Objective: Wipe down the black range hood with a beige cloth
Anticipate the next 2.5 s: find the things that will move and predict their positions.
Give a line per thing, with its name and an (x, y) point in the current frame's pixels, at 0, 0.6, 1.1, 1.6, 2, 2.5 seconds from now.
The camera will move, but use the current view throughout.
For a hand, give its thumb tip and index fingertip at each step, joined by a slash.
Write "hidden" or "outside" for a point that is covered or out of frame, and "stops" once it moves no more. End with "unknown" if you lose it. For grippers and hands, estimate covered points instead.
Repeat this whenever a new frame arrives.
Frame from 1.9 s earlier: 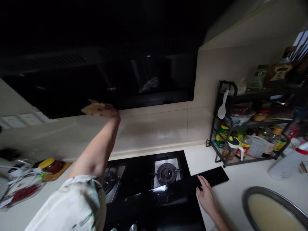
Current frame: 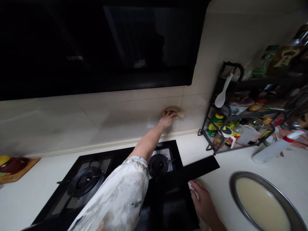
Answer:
beige cloth: (175, 112) (136, 105) (179, 72) (150, 83) (64, 86) (168, 82)
left hand: (171, 119)/(177, 114) (140, 113)/(143, 108) (182, 81)/(178, 76) (151, 97)/(152, 90) (92, 94)/(76, 82) (169, 99)/(170, 90)
right hand: (192, 189)/(187, 182) (197, 191)/(192, 183) (193, 188)/(187, 181) (182, 189)/(177, 183) (178, 193)/(173, 186) (183, 192)/(178, 185)

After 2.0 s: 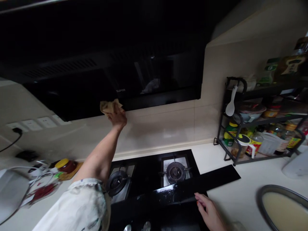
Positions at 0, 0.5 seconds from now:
beige cloth: (110, 107) (181, 97)
left hand: (126, 111)/(117, 104) (182, 111)/(183, 103)

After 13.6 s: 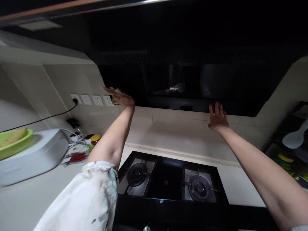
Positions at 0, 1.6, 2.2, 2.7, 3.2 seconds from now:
beige cloth: hidden (125, 81) (226, 82) (223, 100) (165, 102)
right hand: (206, 125)/(210, 105) (206, 125)/(209, 105) (206, 124)/(205, 107) (207, 121)/(205, 111) (206, 125)/(206, 105)

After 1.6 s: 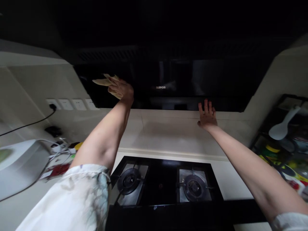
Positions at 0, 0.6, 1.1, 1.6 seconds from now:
beige cloth: (108, 81) (214, 79) (213, 97) (154, 102)
left hand: (121, 76)/(123, 76) (213, 92)/(223, 80) (209, 106)/(217, 102) (162, 108)/(161, 100)
right hand: (198, 123)/(200, 103) (198, 122)/(196, 106) (199, 120)/(196, 110) (199, 124)/(197, 103)

